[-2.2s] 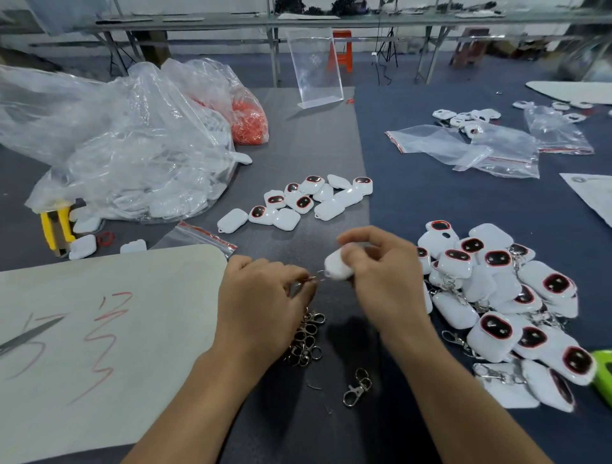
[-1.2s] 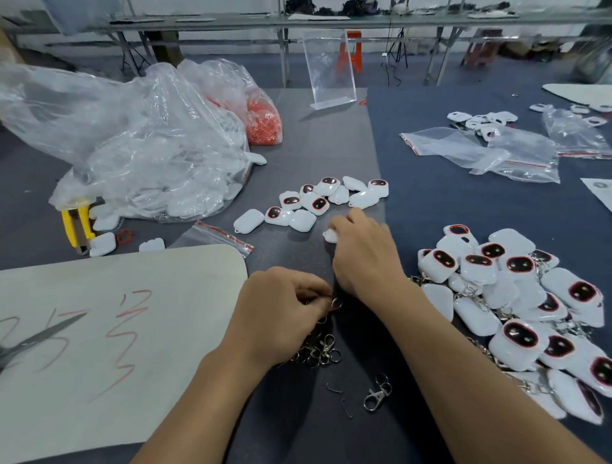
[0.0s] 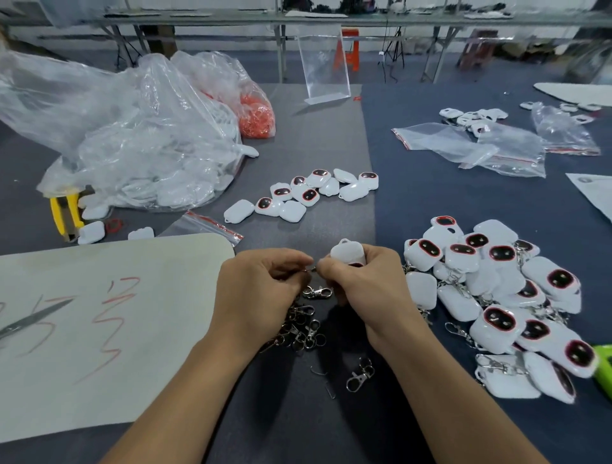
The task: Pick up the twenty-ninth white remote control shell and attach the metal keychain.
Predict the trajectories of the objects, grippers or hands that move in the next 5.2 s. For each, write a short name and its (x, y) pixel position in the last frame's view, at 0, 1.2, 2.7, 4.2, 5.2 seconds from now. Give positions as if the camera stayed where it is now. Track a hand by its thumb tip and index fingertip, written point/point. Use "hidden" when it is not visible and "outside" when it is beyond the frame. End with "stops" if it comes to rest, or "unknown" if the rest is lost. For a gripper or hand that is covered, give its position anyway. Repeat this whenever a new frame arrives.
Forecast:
white remote control shell: (348, 254) (341, 263) (357, 258) (325, 264) (325, 269)
metal keychain clasp: (312, 269) (318, 264) (324, 274) (307, 278) (306, 281)
left hand: (308, 276)/(316, 257) (313, 263)/(321, 260) (320, 285)/(325, 278) (306, 278)/(297, 286) (317, 279)/(301, 285)
right hand: (317, 265)/(330, 272) (317, 268)/(320, 265) (328, 278)/(323, 279) (330, 254)/(331, 253) (326, 263)/(325, 262)

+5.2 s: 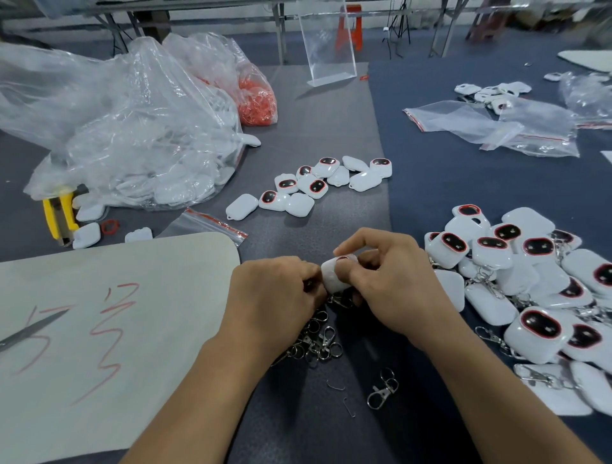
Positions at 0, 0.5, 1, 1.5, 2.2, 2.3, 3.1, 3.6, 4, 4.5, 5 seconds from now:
white remote control shell: (338, 273) (349, 260) (350, 254) (352, 251) (352, 262) (348, 263) (349, 262) (351, 249) (339, 265) (352, 253) (355, 251)
metal keychain clasp: (317, 283) (324, 265) (328, 260) (330, 253) (325, 265) (320, 264) (323, 265) (330, 245) (321, 281) (328, 262) (328, 258)
left hand: (328, 281)/(312, 287) (323, 251)/(326, 236) (332, 253)/(334, 245) (332, 248)/(343, 256) (330, 273)/(324, 269) (328, 274)/(321, 270) (321, 274)/(320, 273) (339, 256)/(344, 263) (323, 278)/(312, 290) (331, 267)/(330, 283) (332, 264)/(340, 267)
right hand: (338, 263)/(338, 263) (351, 252)/(344, 253) (353, 247)/(343, 247) (359, 244)/(349, 239) (355, 248)/(349, 246) (351, 249)/(342, 249) (354, 252)/(347, 247) (357, 241)/(350, 236) (347, 249)/(337, 245) (358, 240)/(349, 234) (366, 236)/(353, 233)

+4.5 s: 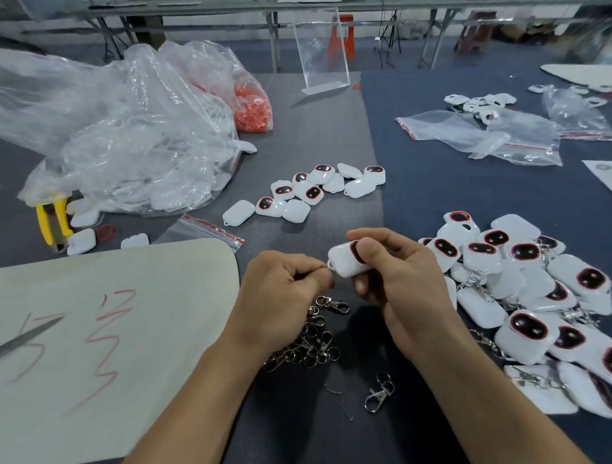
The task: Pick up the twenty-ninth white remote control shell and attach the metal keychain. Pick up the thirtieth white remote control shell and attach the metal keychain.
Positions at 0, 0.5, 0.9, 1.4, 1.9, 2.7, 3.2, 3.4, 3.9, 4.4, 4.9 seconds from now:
white remote control shell: (349, 258) (351, 256) (349, 260) (389, 272) (433, 286) stops
white remote control shell: (295, 210) (295, 210) (295, 210) (295, 210) (295, 210) (348, 277) (350, 289) (353, 286) (347, 280) (356, 276) (359, 277)
metal keychain clasp: (326, 268) (326, 263) (324, 264) (399, 274) (399, 274) hidden hidden hidden hidden hidden hidden
metal keychain clasp: (333, 304) (333, 304) (333, 304) (333, 304) (301, 259) (321, 282) (331, 282) (338, 282) (326, 269) (327, 276) (326, 283)
left hand: (329, 272)/(328, 288) (330, 270)/(338, 273) (321, 267)/(327, 259) (338, 298)/(337, 275) (296, 247)/(301, 255) (320, 275)/(320, 272) (323, 259)/(335, 260) (330, 266)/(338, 252) (320, 267)/(322, 264) (320, 279)/(322, 277) (319, 288)/(329, 284)
right hand: (355, 245)/(346, 240) (362, 242)/(350, 239) (358, 248)/(349, 246) (440, 244)/(443, 204) (302, 245)/(301, 205) (329, 275)/(329, 265) (324, 276)/(324, 273) (328, 270)/(328, 267) (326, 264)/(321, 265) (325, 273)/(324, 275) (330, 276)/(322, 274)

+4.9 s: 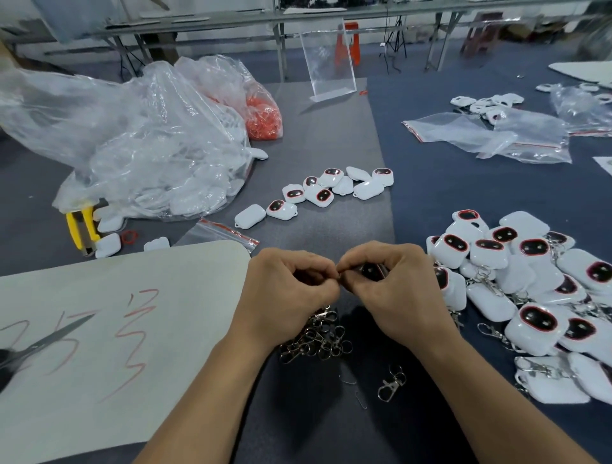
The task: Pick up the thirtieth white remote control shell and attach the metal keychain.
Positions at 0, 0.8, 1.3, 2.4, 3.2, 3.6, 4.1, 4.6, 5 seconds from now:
white remote control shell: (370, 273) (358, 259) (352, 273) (360, 277) (376, 277) (376, 288) (346, 266) (345, 272) (344, 271)
metal keychain clasp: (339, 276) (332, 282) (330, 283) (330, 281) (338, 277) (316, 259) (323, 281) stops
left hand: (332, 284)/(341, 280) (334, 288)/(332, 287) (334, 288)/(340, 288) (332, 289)/(333, 287) (328, 287)/(329, 291) (313, 267)/(314, 266) (326, 290)/(335, 270) stops
right hand: (342, 273)/(334, 271) (345, 272)/(362, 235) (347, 274)/(334, 260) (357, 270)/(340, 273) (340, 279)/(339, 280) (346, 254)/(344, 252) (340, 270)/(334, 258) stops

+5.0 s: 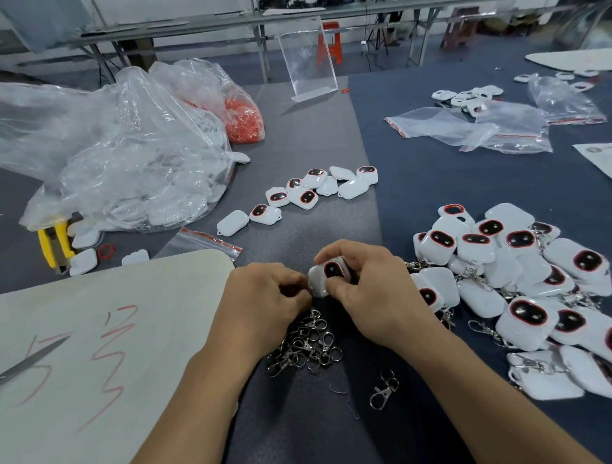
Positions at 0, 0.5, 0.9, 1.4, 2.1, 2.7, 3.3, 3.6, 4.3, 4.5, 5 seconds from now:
white remote control shell: (328, 276) (324, 279) (328, 273) (335, 264) (339, 270) (352, 288) (355, 279) (355, 280) (353, 284) (347, 288) (333, 280)
metal keychain clasp: (308, 283) (308, 279) (307, 276) (312, 255) (316, 278) (322, 270) (323, 274) (327, 286) (320, 290) (302, 279) (309, 286)
left hand: (312, 294)/(319, 274) (311, 289)/(308, 292) (307, 285)/(302, 286) (313, 264)/(312, 243) (320, 283)/(317, 278) (321, 274)/(324, 270) (319, 273)/(325, 264) (320, 288)/(327, 277) (313, 299)/(323, 298) (297, 281)/(292, 281) (315, 301)/(327, 283)
right hand: (328, 278)/(317, 265) (316, 278)/(306, 269) (328, 281)/(322, 265) (335, 267)/(326, 253) (340, 278)/(331, 260) (322, 271)/(324, 269) (320, 275)/(324, 279) (329, 275)/(326, 280) (322, 284)/(317, 284) (329, 258)/(332, 271) (331, 273)/(328, 272)

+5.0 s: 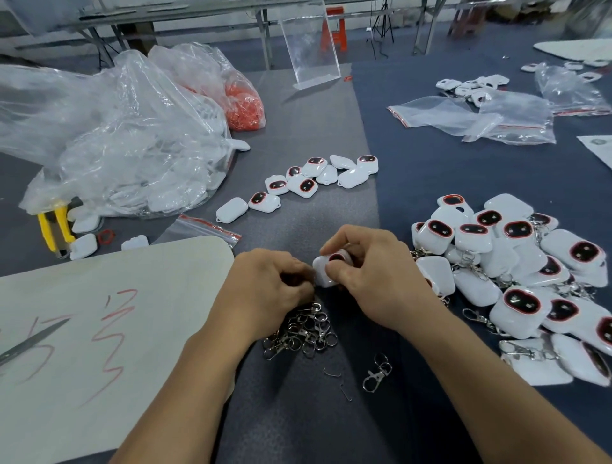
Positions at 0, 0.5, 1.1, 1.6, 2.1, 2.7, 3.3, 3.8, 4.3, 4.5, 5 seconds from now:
white remote control shell: (331, 268) (331, 260) (330, 271) (325, 275) (344, 261) (341, 276) (344, 257) (337, 263) (340, 255) (347, 257) (345, 249)
metal keychain clasp: (306, 273) (312, 280) (312, 288) (315, 273) (319, 257) (317, 277) (326, 272) (313, 267) (311, 277) (321, 260) (322, 268)
left hand: (312, 288)/(324, 271) (311, 289)/(325, 280) (309, 286)/(323, 278) (318, 279)/(316, 273) (326, 258)/(325, 244) (318, 283)/(313, 283) (329, 261)/(332, 251) (316, 269)/(312, 279) (327, 261)/(332, 266) (322, 265)/(317, 283) (326, 254)/(338, 269)
right hand: (328, 260)/(325, 260) (330, 255)/(321, 251) (327, 262)/(317, 264) (321, 268)/(319, 269) (340, 257)/(332, 252) (338, 271)/(329, 266) (342, 252)/(334, 246) (337, 251)/(328, 250) (342, 252)/(329, 242) (342, 254)/(335, 245) (342, 247)/(330, 236)

